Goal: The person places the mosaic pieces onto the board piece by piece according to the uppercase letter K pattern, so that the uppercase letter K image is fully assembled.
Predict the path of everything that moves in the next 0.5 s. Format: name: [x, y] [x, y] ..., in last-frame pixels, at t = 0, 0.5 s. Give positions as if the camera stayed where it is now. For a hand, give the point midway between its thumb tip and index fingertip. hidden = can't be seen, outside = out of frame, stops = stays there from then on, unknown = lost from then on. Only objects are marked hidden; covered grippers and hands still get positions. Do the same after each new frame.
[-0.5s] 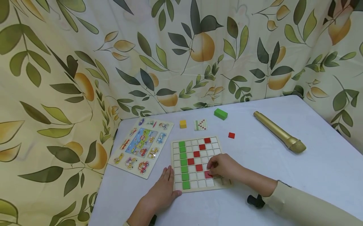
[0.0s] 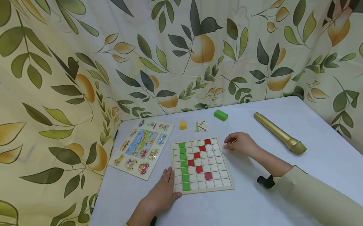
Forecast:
right hand: [231, 145] [241, 135]

